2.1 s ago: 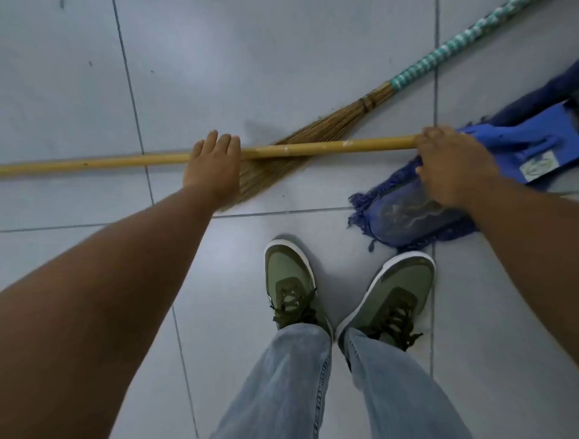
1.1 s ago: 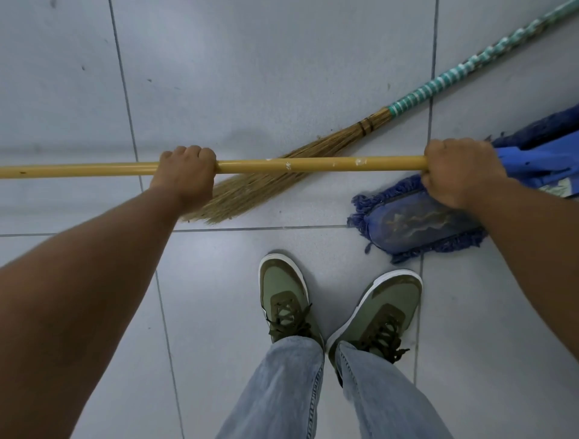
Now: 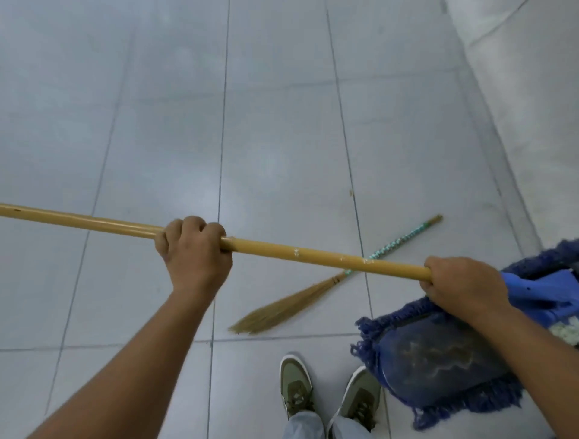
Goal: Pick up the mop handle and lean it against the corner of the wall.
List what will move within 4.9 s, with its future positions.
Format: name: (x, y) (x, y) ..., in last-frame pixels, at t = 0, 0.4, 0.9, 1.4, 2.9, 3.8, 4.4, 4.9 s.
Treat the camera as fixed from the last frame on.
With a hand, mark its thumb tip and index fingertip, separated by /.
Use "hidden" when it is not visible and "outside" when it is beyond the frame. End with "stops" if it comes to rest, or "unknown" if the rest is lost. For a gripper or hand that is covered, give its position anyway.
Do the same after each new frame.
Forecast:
blue flat mop with yellow handle: (262, 249) (300, 72) hidden hidden hidden hidden hidden hidden
left hand: (216, 243)/(210, 233) outside unknown
right hand: (426, 279)/(437, 282) outside unknown

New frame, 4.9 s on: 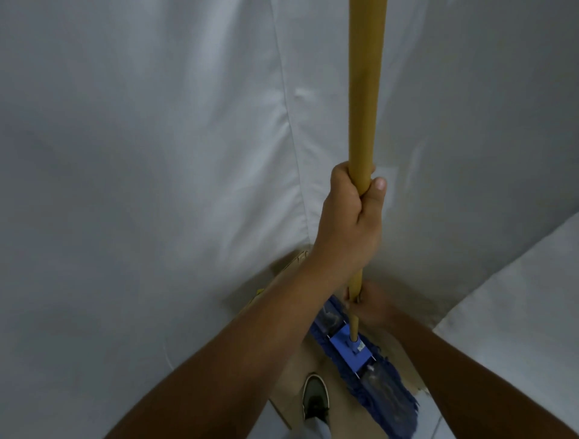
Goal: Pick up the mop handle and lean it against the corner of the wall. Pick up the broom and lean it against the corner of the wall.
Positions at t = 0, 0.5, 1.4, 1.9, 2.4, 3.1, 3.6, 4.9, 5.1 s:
blue flat mop with yellow handle: (356, 276) (360, 261) (368, 250) (366, 248) (385, 252) stops
left hand: (379, 177)/(374, 168) (383, 199)/(377, 197) (375, 214)/(378, 202) (371, 215)/(373, 203) (364, 213)/(354, 182) (393, 114)/(346, 12) unknown
right hand: (345, 301)/(344, 301) (358, 284)/(356, 287) (356, 260)/(366, 240) (357, 264)/(375, 238) (383, 248)/(387, 214) (557, 126)/outside unknown

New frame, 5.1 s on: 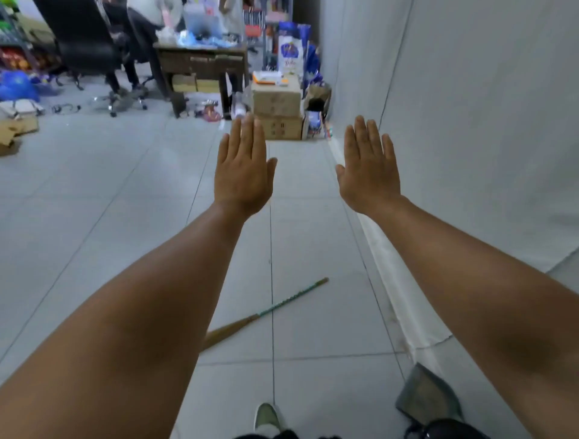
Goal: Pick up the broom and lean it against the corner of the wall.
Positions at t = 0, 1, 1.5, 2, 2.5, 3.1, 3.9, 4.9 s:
straw broom with green striped handle: (259, 315) (259, 315) (259, 315) hidden hidden (235, 309) (274, 195) outside
left hand: (271, 158)/(253, 121) (226, 231)/(216, 217) (236, 290)/(231, 281) unknown
right hand: (340, 165)/(351, 127) (272, 234)/(271, 218) (273, 283)/(271, 270) unknown

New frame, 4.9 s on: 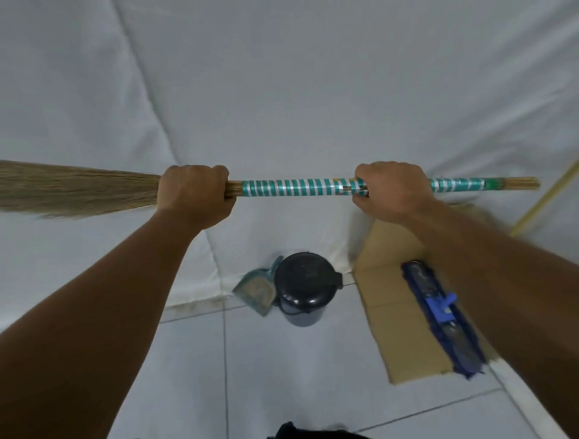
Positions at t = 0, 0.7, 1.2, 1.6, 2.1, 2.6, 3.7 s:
straw broom with green striped handle: (261, 188) (490, 178) outside outside (534, 342) (453, 369) (426, 380)
left hand: (227, 188)/(213, 192) (491, 158)/(482, 151) outside outside (553, 307)/(554, 301) (464, 344)/(468, 339) (424, 346)/(433, 349)
right hand: (357, 193)/(366, 187) outside outside outside outside (519, 420)/(524, 423) (471, 426)/(473, 421)

